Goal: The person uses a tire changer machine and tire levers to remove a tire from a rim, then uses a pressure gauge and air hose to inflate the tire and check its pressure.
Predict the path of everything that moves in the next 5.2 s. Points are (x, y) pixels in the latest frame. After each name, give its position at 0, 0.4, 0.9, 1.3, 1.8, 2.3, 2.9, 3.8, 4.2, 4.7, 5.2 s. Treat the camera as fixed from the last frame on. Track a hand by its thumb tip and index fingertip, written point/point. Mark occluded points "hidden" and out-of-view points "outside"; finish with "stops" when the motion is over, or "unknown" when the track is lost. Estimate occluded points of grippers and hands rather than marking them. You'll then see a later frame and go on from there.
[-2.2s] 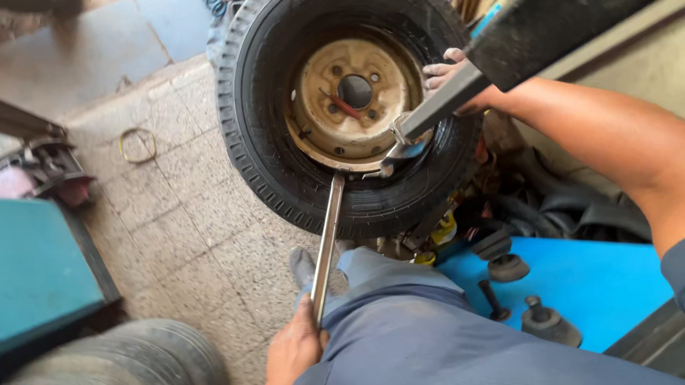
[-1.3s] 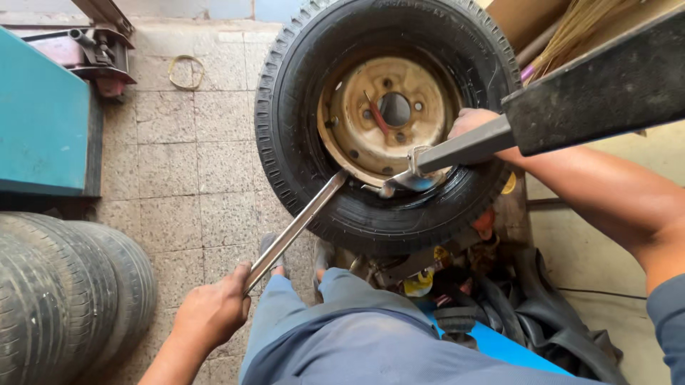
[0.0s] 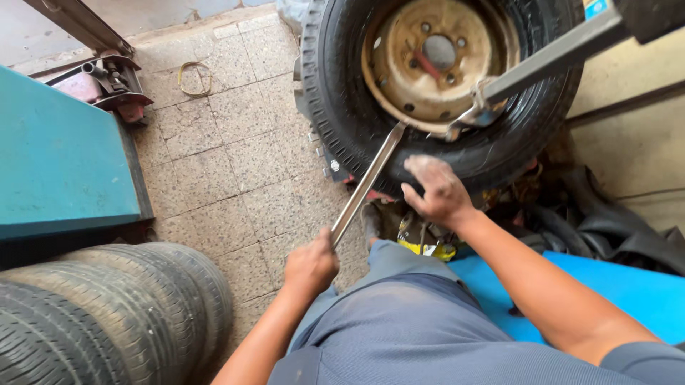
steel tire lever: (366, 185) (364, 184) (362, 185) (362, 186) (366, 185) (330, 166) (292, 138) (287, 55) (284, 55) (284, 8) outside
black tire on beige steel rim: (437, 56) (432, 62) (436, 54) (426, 59) (428, 57) (428, 35) outside outside outside outside outside
left hand: (328, 247)/(327, 232) (329, 244)/(328, 236) (330, 243)/(327, 234) (327, 243)/(326, 234) (330, 246)/(327, 235) (277, 214)/(274, 207) (232, 147)/(228, 142) (214, 36)/(208, 30) (213, 30)/(206, 27) outside outside
right hand: (406, 188)/(411, 164) (374, 179)/(413, 130) (370, 143)/(403, 140) (370, 151)/(401, 136) (347, 193)/(359, 193) (386, 199)/(397, 191) (337, 156)/(348, 155) (298, 88)/(309, 91) (296, 81)/(305, 83) (293, 37)/(305, 43) outside

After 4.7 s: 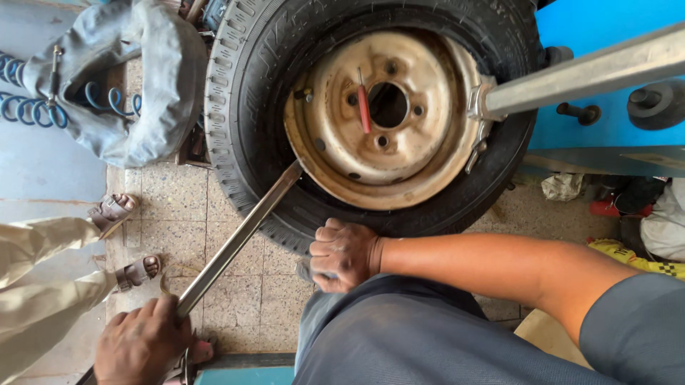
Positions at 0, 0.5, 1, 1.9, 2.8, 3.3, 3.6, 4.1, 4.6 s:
steel tire lever: (236, 242) (201, 205) (180, 126) (164, 72) outside outside outside outside outside
black tire on beige steel rim: (383, 111) (376, 89) (376, 90) (382, 86) (383, 87) (388, 92) (394, 86) (402, 92) (410, 101)
left hand: (181, 313)/(169, 316) (119, 258)/(104, 253) (56, 150)/(39, 152) (32, 67)/(27, 60) outside outside outside outside outside
right hand: (318, 276)/(335, 270) (277, 249)/(290, 241) (266, 227)/(251, 190) (322, 254)/(300, 228) (386, 223)/(391, 190) (384, 223)/(394, 193) (368, 214)/(379, 191) (350, 206)/(362, 187) (344, 203)/(358, 190)

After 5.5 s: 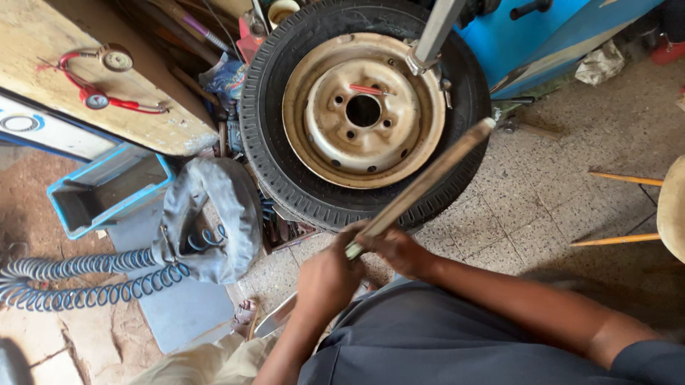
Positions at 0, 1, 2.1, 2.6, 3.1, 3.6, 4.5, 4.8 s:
steel tire lever: (420, 186) (450, 204) (490, 97) hidden hidden hidden hidden hidden
black tire on beige steel rim: (363, 110) (363, 112) (369, 104) (364, 105) (360, 100) (366, 106) (364, 129) (373, 133)
tire changer arm with mounting head: (433, 34) (433, 34) (433, 34) outside outside outside hidden hidden
left hand: (357, 260)/(350, 226) (372, 164)/(361, 173) (383, 163)/(373, 168) (374, 188)/(363, 170) (373, 185)/(364, 173) (345, 196)/(333, 178) (293, 245)/(300, 239) (295, 250)/(302, 247)
right hand: (364, 234)/(350, 231) (439, 195)/(437, 198) (484, 101)/(478, 107) unknown

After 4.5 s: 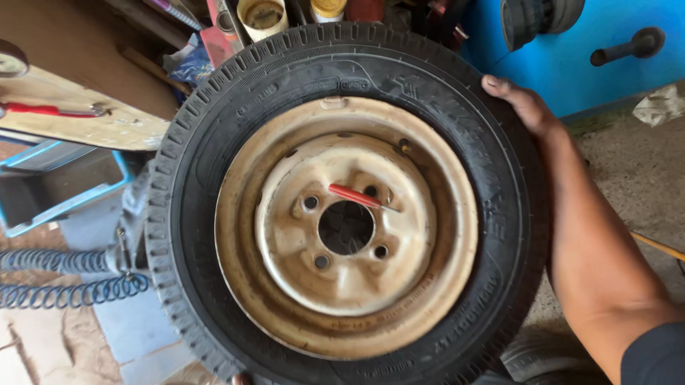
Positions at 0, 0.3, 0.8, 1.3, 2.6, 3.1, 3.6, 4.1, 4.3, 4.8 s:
black tire on beige steel rim: (346, 227) (358, 231) (372, 226) (370, 225) (349, 234) (347, 232) (349, 234) (349, 238) (348, 242) (353, 243)
left hand: (233, 362)/(249, 336) (240, 353)/(256, 333) (251, 337)/(266, 321) (244, 323)/(258, 310) (255, 338)/(193, 374) (257, 342)/(193, 378) (256, 340)/(194, 374) (222, 315)/(159, 335) (214, 297)/(153, 308) (332, 249)/(312, 256)
right hand: (490, 83)/(480, 87) (513, 82)/(500, 87) (533, 43)/(541, 60) (536, 54)/(543, 59) (409, 145)/(401, 152) (408, 138)/(400, 147) (411, 139)/(401, 148) (431, 168)/(424, 167) (429, 190)/(424, 181) (404, 246)/(402, 225)

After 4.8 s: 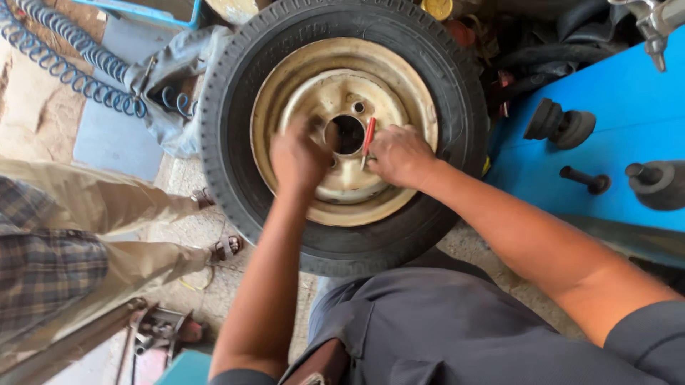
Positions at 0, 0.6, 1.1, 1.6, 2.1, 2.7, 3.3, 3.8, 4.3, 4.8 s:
red-handled valve core tool: (368, 137) (353, 141) (380, 163) (389, 165) (393, 169) (403, 156) (400, 160) stops
left hand: (331, 127)/(316, 124) (360, 167)/(347, 155) (391, 179)/(392, 180) (397, 183)/(397, 182) (403, 184)/(399, 178) (402, 201)/(395, 179) stops
right hand: (368, 167)/(376, 156) (409, 180)/(399, 173) (405, 168)/(401, 162) (408, 172)/(401, 171) (400, 171)/(388, 159) (403, 149)/(403, 137) (399, 155)/(399, 144) (400, 159)/(400, 150) (401, 160)/(398, 154) (391, 161)/(413, 146)

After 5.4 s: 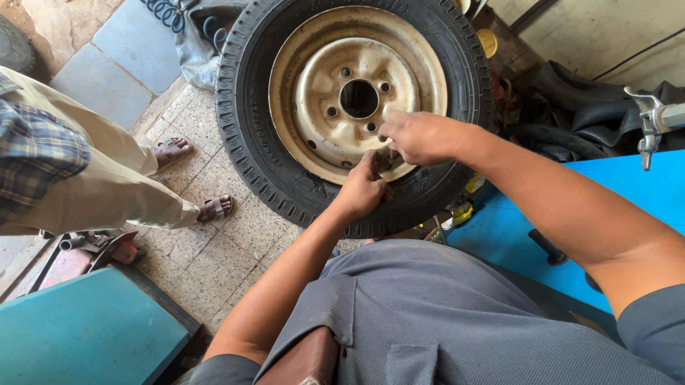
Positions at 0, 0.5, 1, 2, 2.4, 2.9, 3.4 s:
red-handled valve core tool: (392, 151) (392, 153) hidden hidden hidden hidden (396, 110)
left hand: (382, 183)/(386, 157) (384, 182)/(388, 157) (385, 182)/(388, 157) (383, 183)/(387, 161) (383, 183)/(387, 162) (383, 179)/(388, 157) (355, 164)/(358, 161)
right hand: (388, 145)/(377, 133) (396, 148)/(373, 134) (389, 151)/(377, 134) (393, 147)/(394, 144) (389, 147)/(385, 133) (392, 145)/(392, 123) (388, 109)/(394, 89)

